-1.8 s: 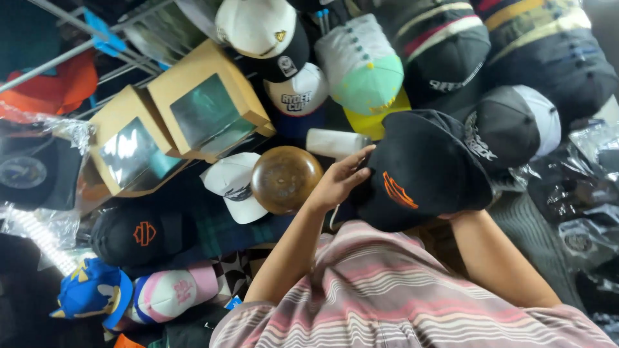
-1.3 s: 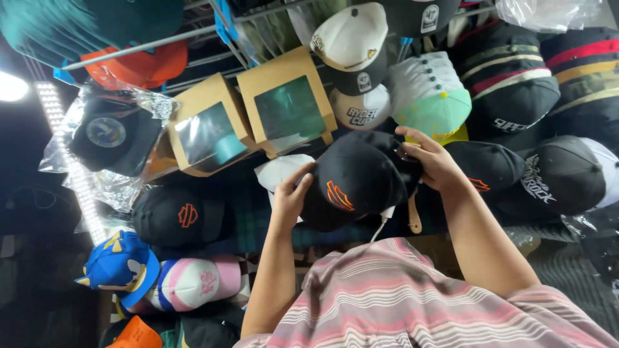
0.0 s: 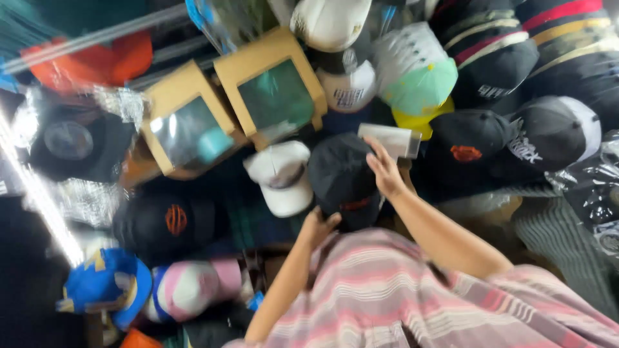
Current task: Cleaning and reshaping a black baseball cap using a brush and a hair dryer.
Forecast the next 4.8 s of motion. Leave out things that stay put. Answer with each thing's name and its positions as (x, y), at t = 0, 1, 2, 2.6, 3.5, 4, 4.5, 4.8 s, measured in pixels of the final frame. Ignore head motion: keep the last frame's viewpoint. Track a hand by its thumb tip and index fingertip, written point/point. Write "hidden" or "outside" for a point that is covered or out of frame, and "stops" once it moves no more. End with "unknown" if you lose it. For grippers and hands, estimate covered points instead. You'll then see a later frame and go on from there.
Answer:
wooden brush: (405, 172) hidden (451, 189) (371, 158) (353, 166) (315, 216) (363, 174) (390, 150)
left hand: (343, 213)/(329, 213) (317, 152)/(325, 143) (344, 216)/(339, 211) stops
right hand: (370, 154)/(367, 138) (363, 136)/(352, 134) (472, 212)/(468, 201) (395, 151)/(398, 151) (383, 146)/(387, 144) (339, 191)/(344, 187) unknown

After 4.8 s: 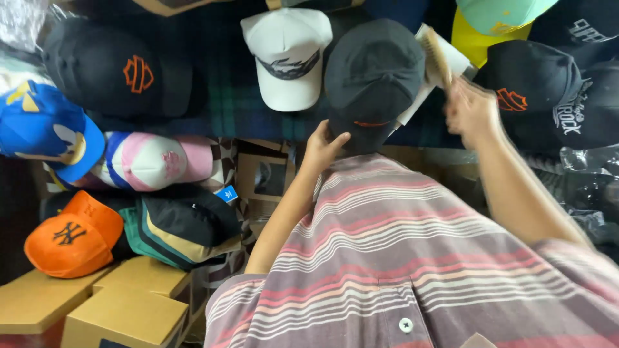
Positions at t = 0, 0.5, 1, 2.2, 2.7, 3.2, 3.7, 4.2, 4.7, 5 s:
black baseball cap with orange logo: (371, 85) (360, 84) (360, 87) (363, 84) (366, 83) (364, 81) (359, 82) (359, 80) (359, 91) (356, 96)
wooden brush: (439, 64) (426, 34) (413, 15) (419, 34) (412, 4) (416, 39) (420, 66) (408, 97) (397, 125) (391, 141)
left hand: (348, 131)/(339, 119) (349, 127)/(327, 100) (351, 128)/(326, 98) (353, 126)/(329, 97) (354, 125)/(328, 96) (350, 127)/(326, 96) (351, 128)/(327, 101) (354, 128)/(330, 101) (351, 131)/(329, 109) (350, 130)/(330, 115)
right hand: (452, 91)/(449, 95) (435, 66)/(434, 50) (432, 41)/(431, 20) (437, 53)/(428, 36) (426, 33)/(415, 15) unknown

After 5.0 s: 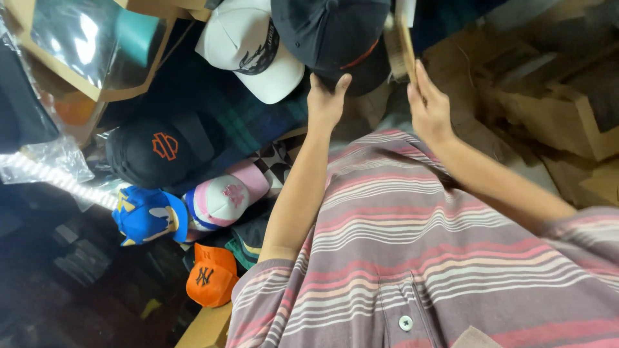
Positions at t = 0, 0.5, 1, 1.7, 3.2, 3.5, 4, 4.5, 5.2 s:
black baseball cap with orange logo: (335, 34) (332, 40) (338, 46) (353, 56) (354, 62) (359, 55) (356, 60) (349, 54) (337, 62)
wooden brush: (403, 53) (398, 42) (402, 28) (396, 78) (410, 99) (307, 89) (412, 72) (308, 89) (371, 81)
left hand: (347, 75)/(325, 71) (346, 77)/(322, 69) (346, 78)/(326, 69) (308, 89)/(325, 82) (312, 97)/(328, 87) (338, 95)/(335, 87) (336, 93)/(332, 84) (330, 96)/(328, 92) (329, 91)/(327, 92)
right hand: (411, 83)/(418, 60) (393, 68)/(402, 43) (408, 42)/(408, 20) (428, 84)/(408, 84) (437, 108)/(417, 105) (344, 100)/(322, 94) (442, 90)/(419, 82) (346, 96)/(321, 92) (373, 110)/(386, 75)

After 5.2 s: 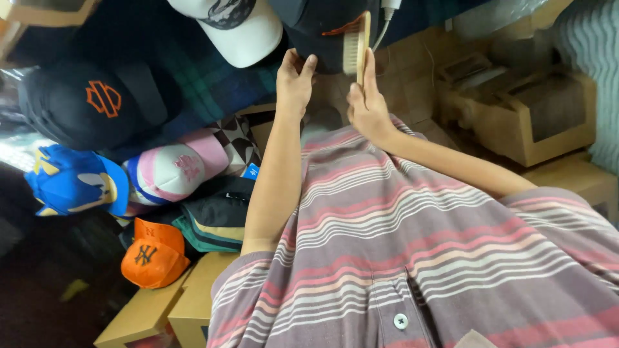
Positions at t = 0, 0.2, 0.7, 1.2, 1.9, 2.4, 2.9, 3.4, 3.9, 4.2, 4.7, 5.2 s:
black baseball cap with orange logo: (325, 24) (323, 21) (321, 17) (319, 15) (318, 13) (321, 18) (322, 15) (320, 16) (328, 6) outside (341, 14) (333, 4)
wooden brush: (359, 50) (378, 13) (388, 23) (394, 28) (389, 12) (390, 16) (390, 19) (391, 24) (337, 40) (315, 44) (279, 16) (348, 2)
right hand: (357, 83)/(374, 47) (383, 23)/(398, 5) (386, 42)/(396, 21) (390, 54)/(404, 22) (384, 17)/outside outside/(446, 31) (449, 4)/(462, 33) (408, 42)/(404, 28) (377, 33)/(362, 31) (353, 19)/(331, 13) outside/(298, 12) outside

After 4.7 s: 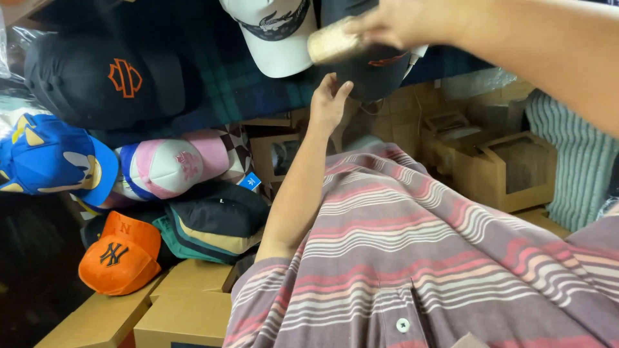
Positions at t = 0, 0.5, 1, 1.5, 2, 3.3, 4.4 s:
black baseball cap with orange logo: (372, 53) (368, 43) (369, 53) (367, 8) (364, 11) (359, 15) (365, 12)
wooden brush: (340, 41) (390, 44) (425, 47) (335, 73) (402, 81) outside outside
left hand: (349, 82)/(344, 79) (345, 85)/(342, 76) (346, 85)/(343, 83) (337, 86)/(333, 74) (336, 82)/(340, 79) (335, 83)/(339, 76) (332, 82)/(333, 72)
right hand: (365, 26)/(357, 41) (447, 30)/(443, 16) (421, 73)/(431, 53) (351, 96)/(348, 90) (406, 108)/(407, 89) (436, 34)/(438, 11) outside

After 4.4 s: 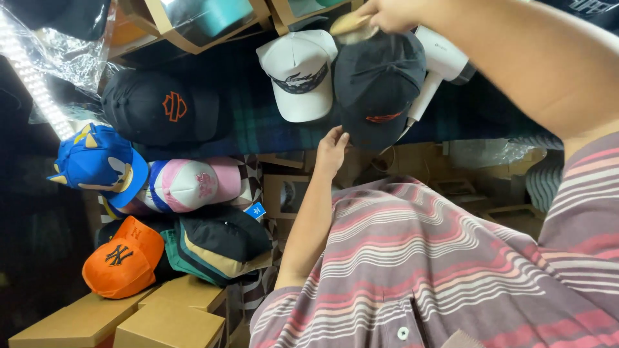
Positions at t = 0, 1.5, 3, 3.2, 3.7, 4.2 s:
black baseball cap with orange logo: (378, 83) (375, 93) (370, 106) (371, 103) (374, 95) (374, 85)
wooden brush: (356, 25) (430, 93) (415, 117) (369, 172) (450, 148) (451, 124)
left hand: (346, 134)/(347, 126) (349, 134)/(348, 136) (349, 136)/(346, 137) (350, 137)/(353, 137) (350, 135)/(354, 134) (336, 121)/(333, 116)
right hand: (368, 22)/(362, 17) (419, 113)/(432, 100) (415, 121)/(428, 110) (375, 200)/(382, 190) (446, 158)/(438, 157) (457, 113)/(454, 117)

